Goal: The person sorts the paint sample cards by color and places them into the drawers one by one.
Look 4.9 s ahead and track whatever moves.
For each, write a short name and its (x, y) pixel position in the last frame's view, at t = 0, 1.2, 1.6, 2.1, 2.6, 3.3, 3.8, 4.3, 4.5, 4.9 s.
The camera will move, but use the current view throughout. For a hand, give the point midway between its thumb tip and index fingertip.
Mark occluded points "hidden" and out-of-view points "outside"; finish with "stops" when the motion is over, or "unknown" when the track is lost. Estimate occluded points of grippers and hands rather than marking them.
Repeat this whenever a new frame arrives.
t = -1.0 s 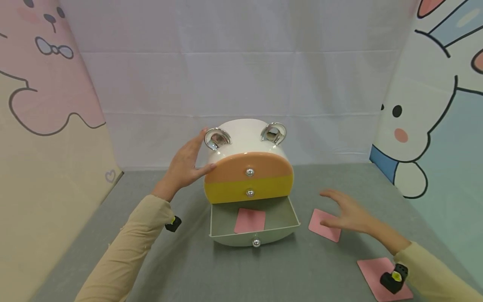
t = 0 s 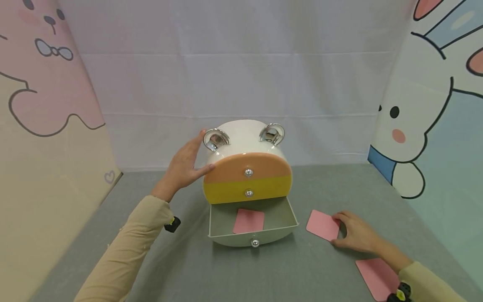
pink paint sample card: (323, 226) (315, 203) (291, 206) (266, 213) (261, 213) (254, 222) stops
right hand: (330, 230) (323, 209) (300, 211) (275, 216) (269, 216) (277, 215) (319, 227) (366, 255) (374, 268) (380, 277)

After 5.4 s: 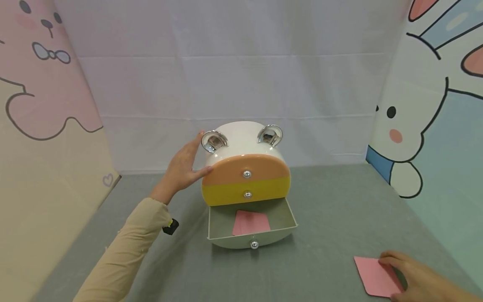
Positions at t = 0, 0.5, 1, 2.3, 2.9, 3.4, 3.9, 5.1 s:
pink paint sample card: (379, 278) (356, 254) (314, 220) (250, 221) stops
right hand: (381, 279) (356, 258) (315, 223) (269, 215) (273, 212) (272, 229) (262, 248) (252, 238)

